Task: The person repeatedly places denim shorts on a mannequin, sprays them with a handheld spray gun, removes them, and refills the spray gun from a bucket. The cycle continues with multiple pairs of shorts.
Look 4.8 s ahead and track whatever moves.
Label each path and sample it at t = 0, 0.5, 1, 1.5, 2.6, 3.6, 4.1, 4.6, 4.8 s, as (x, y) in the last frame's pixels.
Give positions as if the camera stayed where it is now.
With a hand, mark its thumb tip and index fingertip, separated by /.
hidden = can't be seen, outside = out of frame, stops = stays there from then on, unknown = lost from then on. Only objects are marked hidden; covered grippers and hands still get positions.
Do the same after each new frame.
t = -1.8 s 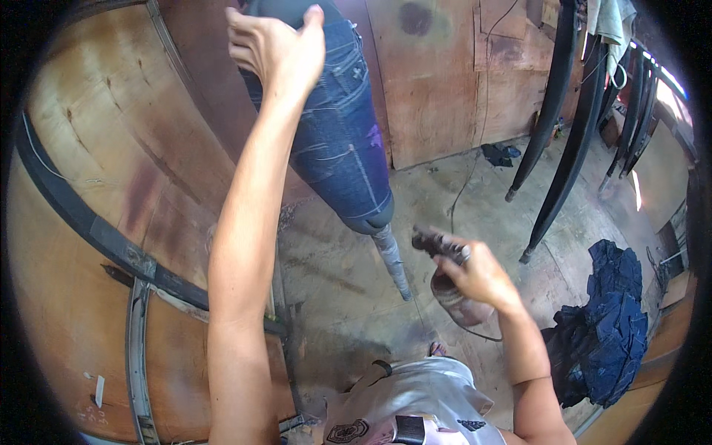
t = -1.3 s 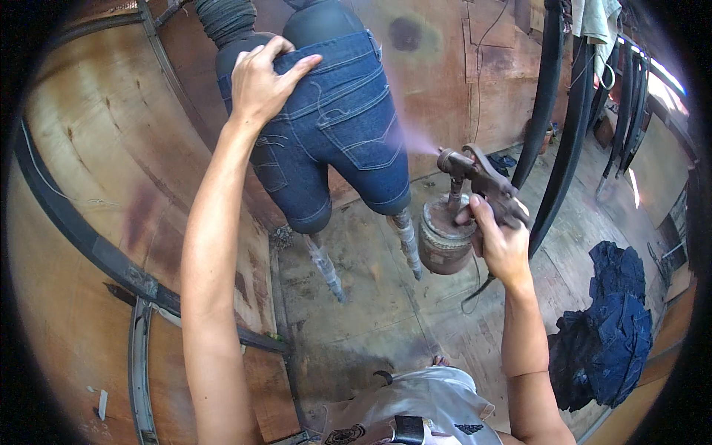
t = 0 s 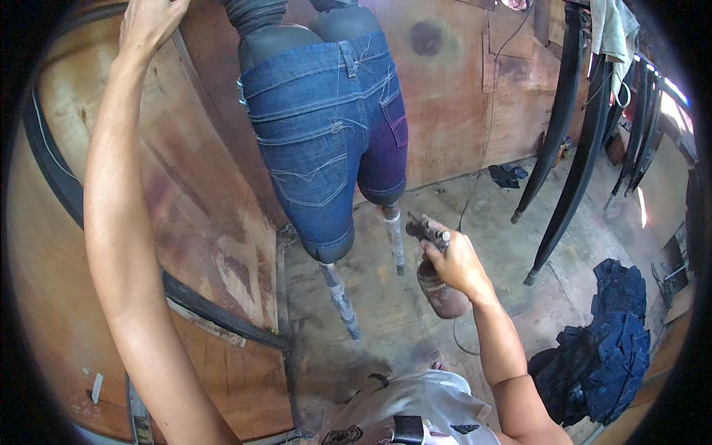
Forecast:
metal spray gun with cup: (437, 261) (362, 317) (342, 288) (402, 250) (390, 192) (514, 204) (585, 114) (577, 107) (576, 108)
blue denim shorts: (328, 133) (313, 147) (316, 138) (318, 131) (315, 123) hidden hidden (352, 108) (357, 106)
black inflatable mannequin legs: (339, 150) (317, 176) (320, 166) (324, 156) (313, 141) hidden hidden (374, 103) (382, 96)
right hand: (428, 240)/(423, 212) (395, 270)/(396, 254) (373, 267)/(371, 235) (420, 221)/(409, 218) (445, 137)/(436, 140) (501, 202)/(496, 196) (586, 101)/(584, 104) (579, 93)/(577, 91) (582, 102)/(588, 98)

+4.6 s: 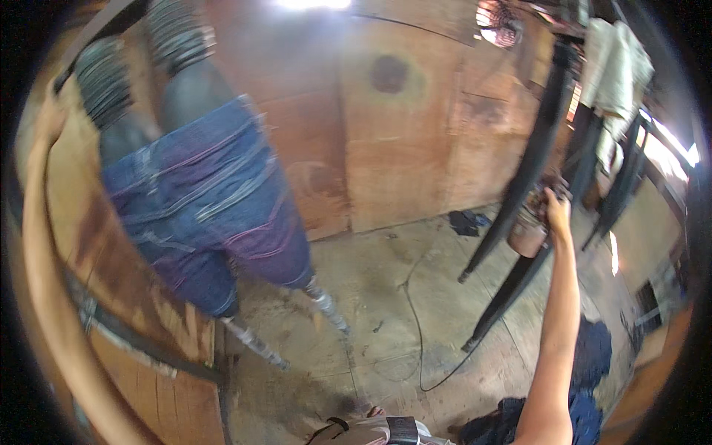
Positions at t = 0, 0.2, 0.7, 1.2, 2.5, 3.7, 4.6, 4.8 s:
metal spray gun with cup: (536, 217) (535, 216) (546, 257) stops
blue denim shorts: (209, 206) (205, 211) (216, 218) (236, 204) (246, 227) outside hidden hidden
black inflatable mannequin legs: (214, 217) (167, 237) (224, 371) stops
right hand: (546, 190)/(544, 185) (548, 204)/(557, 196) (329, 285)/(331, 278) (303, 260)/(299, 275) (320, 278)/(318, 289) outside outside outside

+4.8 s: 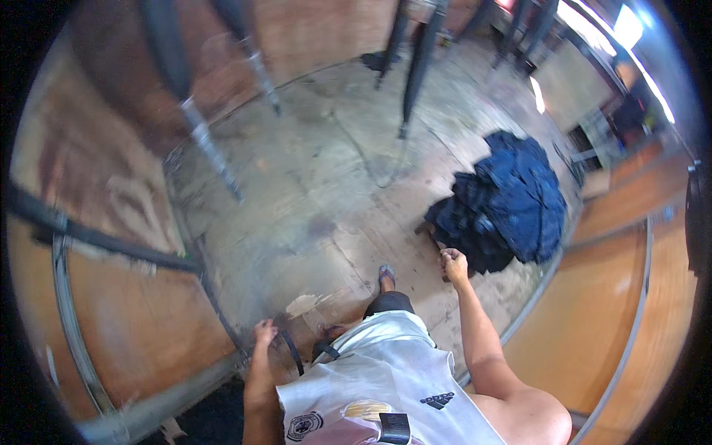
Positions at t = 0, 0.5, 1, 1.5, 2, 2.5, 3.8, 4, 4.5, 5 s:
blue denim shorts: (521, 200) (521, 200) (519, 211) (567, 195) (404, 264) (346, 272) (303, 210) (301, 226) (293, 226) (225, 276)
left hand: (268, 318)/(270, 321) (382, 271)/(379, 277) (480, 295)/(476, 298) (473, 210)/(471, 203) (379, 262)/(379, 257) (329, 273)/(314, 274) (282, 237)/(281, 241) (280, 246)/(280, 250) (268, 241)/(273, 249) (192, 293)/(195, 294)
right hand: (443, 255)/(440, 254) (548, 246)/(551, 246) (545, 266)/(541, 269) (552, 201)/(554, 193) (452, 258)/(452, 249) (361, 253)/(354, 248) (326, 202)/(318, 202) (308, 211)/(310, 213) (300, 209)/(300, 206) (240, 243)/(238, 244)

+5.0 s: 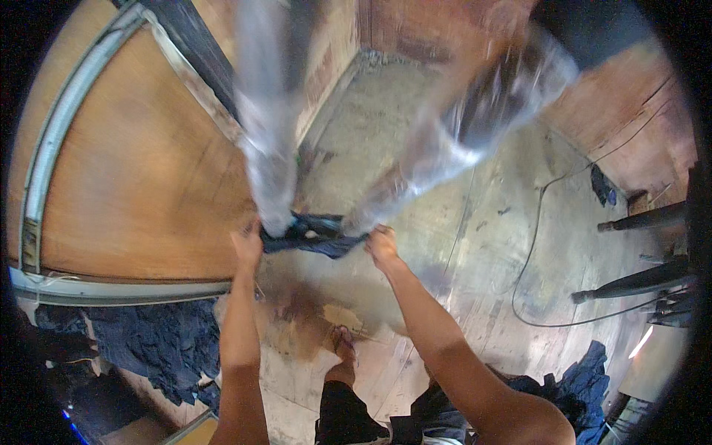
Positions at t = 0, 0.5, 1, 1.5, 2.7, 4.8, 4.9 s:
blue denim shorts: (315, 235) (553, 165) (597, 103) hidden (608, 3) hidden hidden
left hand: (258, 220)/(260, 222) (509, 34)/(499, 68) (554, 7)/(563, 11) unknown
right hand: (371, 230)/(367, 228) (639, 162)/(632, 165) (656, 112)/(651, 114) unknown

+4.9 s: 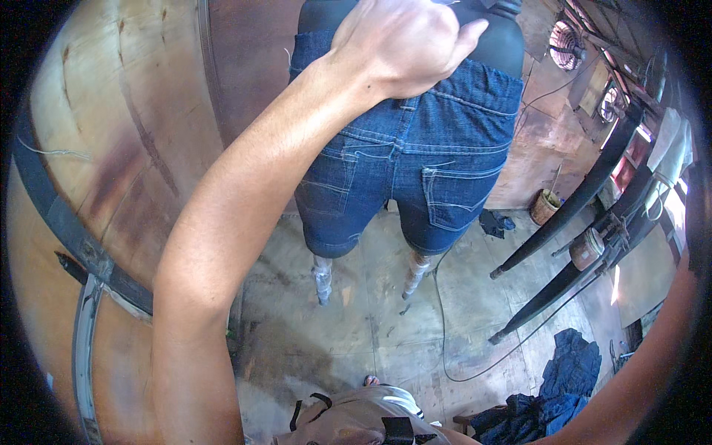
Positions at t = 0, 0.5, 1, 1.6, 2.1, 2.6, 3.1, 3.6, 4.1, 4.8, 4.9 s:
metal spray gun with cup: (592, 244) (592, 244) (592, 244) (592, 244) (594, 240) (607, 270) (518, 363) (565, 321) (575, 315) (534, 348) (518, 360)
blue denim shorts: (400, 150) (412, 171) (401, 228) (443, 248) (468, 244) (507, 261) (533, 302) (530, 288) (520, 264) (496, 280) (490, 281)
black inflatable mannequin legs: (397, 161) (407, 183) (403, 235) (447, 253) (469, 264) (504, 280) (532, 313) (529, 302) (518, 280) (494, 299) (490, 302)
left hand: (480, 22)/outside (467, 56)/(463, 34) (358, 76)/(355, 31) (483, 146)/(373, 52) (478, 105)/(449, 94) (590, 166)/(531, 98) (624, 207)/(578, 94) (614, 192)/(536, 74) (600, 176)/(503, 80) (586, 180)/(464, 38) (576, 166)/(477, 54)
right hand: (617, 51)/(607, 31) (622, 98)/(621, 78) unknown

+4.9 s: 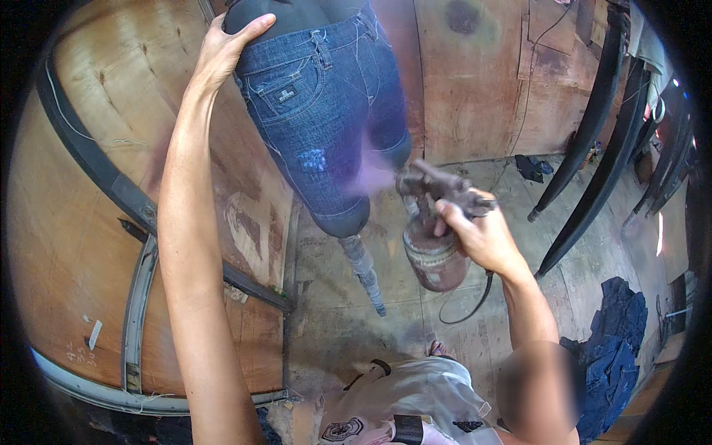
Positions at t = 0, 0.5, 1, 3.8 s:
metal spray gun with cup: (437, 219) (436, 233) (507, 216) (448, 172)
blue denim shorts: (326, 113) (318, 126) (381, 98) hidden
black inflatable mannequin legs: (336, 131) (323, 140) (380, 120) hidden
left hand: (266, 21)/(242, 14) outside/(228, 10) (363, 17)/outside unknown
right hand: (443, 205)/(439, 205) (441, 227)/(432, 206) (523, 230)/(520, 193) (476, 179)/(462, 171)

